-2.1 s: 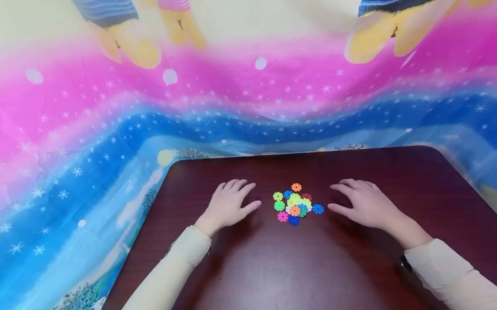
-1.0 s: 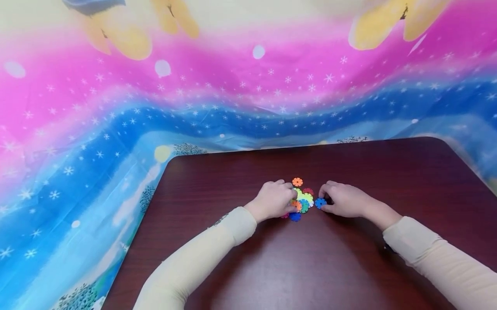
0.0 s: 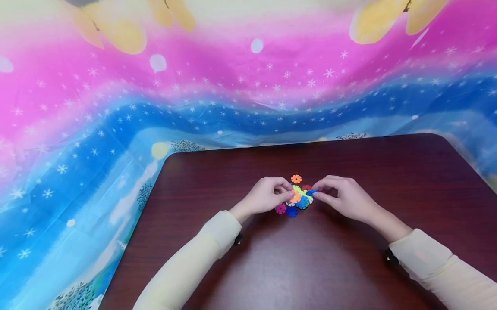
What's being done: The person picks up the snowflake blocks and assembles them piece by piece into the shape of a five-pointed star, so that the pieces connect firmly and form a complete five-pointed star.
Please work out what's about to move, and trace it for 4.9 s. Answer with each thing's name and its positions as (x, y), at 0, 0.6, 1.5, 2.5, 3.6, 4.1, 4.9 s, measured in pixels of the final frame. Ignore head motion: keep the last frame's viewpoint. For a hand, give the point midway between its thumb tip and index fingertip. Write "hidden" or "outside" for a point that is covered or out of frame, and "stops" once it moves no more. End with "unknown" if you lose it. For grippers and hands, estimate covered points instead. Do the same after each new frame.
orange snowflake block: (295, 197) (295, 199) (288, 195) (280, 193) (289, 196) (288, 198) (249, 194)
blue snowflake block: (311, 192) (305, 194) (295, 189) hidden (295, 189) (294, 189) (255, 188)
light blue snowflake block: (303, 201) (303, 201) (303, 201) (300, 197) (298, 195) (297, 195) (257, 194)
left hand: (297, 195) (298, 197) (289, 192) (282, 190) (291, 194) (289, 194) (251, 192)
right hand: (317, 195) (310, 198) (305, 198) (305, 198) (304, 199) (301, 198) (305, 205)

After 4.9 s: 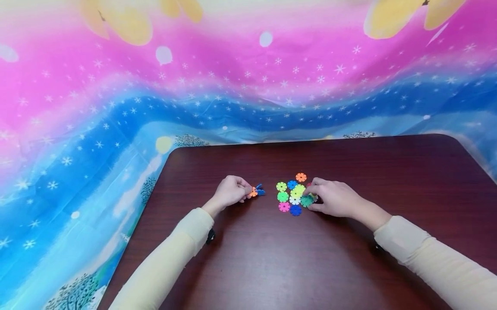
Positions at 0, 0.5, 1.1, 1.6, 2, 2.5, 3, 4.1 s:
dark green snowflake block: (307, 201) (307, 202) (315, 199) (318, 197) (316, 194) (309, 192) (306, 194) (298, 191)
light green snowflake block: (283, 196) (283, 196) (283, 196) (284, 196) (288, 191) (296, 194) (299, 197) (290, 193)
left hand: (255, 190) (249, 190) (280, 195) (288, 198) (292, 191) (297, 192) (301, 195) (290, 191)
right hand: (310, 204) (310, 205) (319, 201) (322, 199) (321, 196) (315, 194) (313, 196) (311, 202)

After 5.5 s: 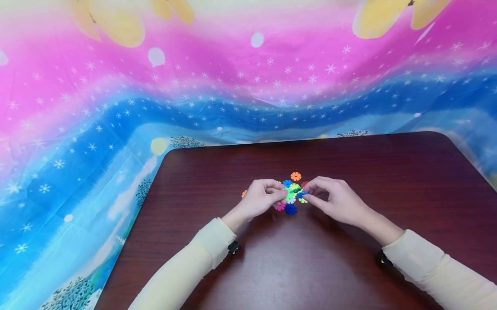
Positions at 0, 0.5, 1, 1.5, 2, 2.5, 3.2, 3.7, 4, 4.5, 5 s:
dark green snowflake block: (297, 190) (297, 189) (298, 190) (297, 190) (276, 194) (260, 200) (251, 201) hidden hidden hidden hidden
light green snowflake block: (290, 195) (292, 196) (292, 196) (292, 196) (270, 197) (255, 204) (245, 208) hidden hidden hidden hidden
light blue snowflake block: (302, 195) (300, 194) (299, 195) (297, 195) (278, 200) (262, 207) (251, 208) hidden hidden hidden hidden
left hand: (291, 192) (294, 192) (294, 194) (293, 194) (272, 196) (257, 203) (252, 194) (283, 206) stops

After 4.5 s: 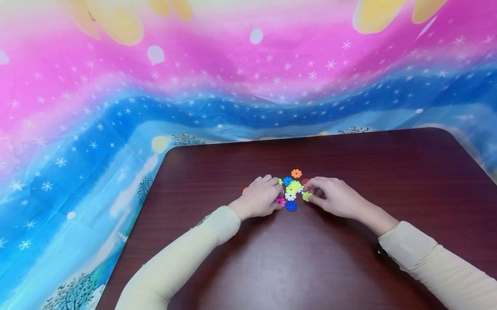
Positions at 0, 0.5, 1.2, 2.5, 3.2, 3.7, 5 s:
pink snowflake block: (280, 202) (280, 202) (285, 193) (290, 199) (284, 195) (284, 192) (289, 201)
yellow snowflake block: (308, 196) (307, 197) (305, 194) (299, 194) (292, 190) (292, 189) (296, 193)
yellow snowflake block: hidden hidden hidden hidden (307, 186) (309, 184) (299, 199)
left hand: (284, 204) (285, 203) (290, 197) (295, 195) (289, 190) (289, 190) (293, 197)

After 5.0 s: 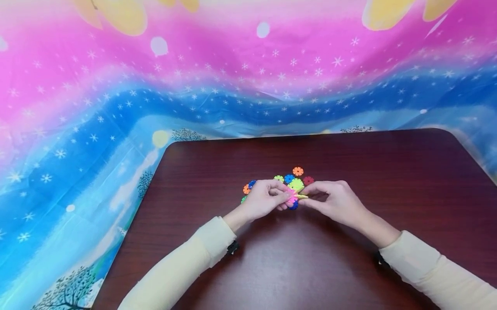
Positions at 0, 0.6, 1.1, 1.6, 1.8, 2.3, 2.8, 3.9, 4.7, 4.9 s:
pink snowflake block: (292, 199) (264, 209) (253, 212) stops
yellow snowflake block: (299, 191) (272, 204) (260, 208) stops
yellow snowflake block: (302, 197) (273, 211) (261, 214) (256, 214) stops
dark blue snowflake block: (294, 206) (294, 206) (294, 206) (294, 206) (294, 206) (294, 206) (293, 202) (297, 194) (295, 195) (290, 194)
white snowflake block: (309, 191) (309, 191) (308, 191) (309, 190) (308, 190) (308, 191) (307, 195) (306, 193) (302, 194) (299, 194)
left hand: (296, 195) (268, 209) (255, 210) (249, 198) (263, 195) (294, 202) (296, 204) (299, 192) (296, 192) (293, 191)
right hand: (304, 201) (315, 192) (311, 192) (310, 192) (310, 192) (312, 193) (311, 197) (310, 196) (306, 196) (312, 184)

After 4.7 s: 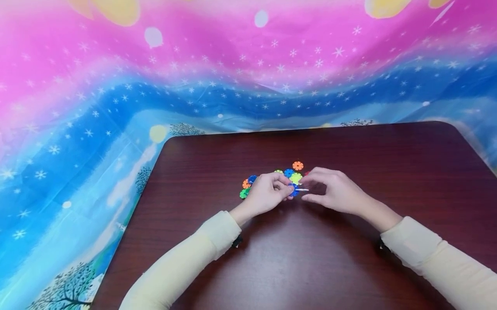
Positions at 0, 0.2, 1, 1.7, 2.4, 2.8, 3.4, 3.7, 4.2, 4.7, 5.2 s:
dark blue snowflake block: (294, 190) (290, 189) (287, 189) (292, 193) (280, 186) (254, 171) (247, 173) stops
white snowflake block: (302, 189) (298, 189) (297, 190) (301, 196) (288, 188) (261, 172) (254, 173) (252, 173) hidden hidden hidden
dark red snowflake block: (308, 175) (308, 175) (309, 176) (299, 187) (284, 181) (259, 165) (252, 168) stops
yellow snowflake block: (297, 178) (297, 178) (297, 178) (297, 178) (297, 178) (297, 178) (297, 178) (297, 177) (302, 175) (309, 178) (309, 176)
left hand: (296, 188) (292, 187) (290, 186) (296, 190) (283, 183) (257, 168) (248, 172) (247, 165) (275, 179) (281, 189) (284, 181)
right hand: (306, 191) (312, 179) (312, 179) (304, 192) (301, 186) (304, 181) (300, 181) (299, 179) (308, 172) (314, 175) (312, 175)

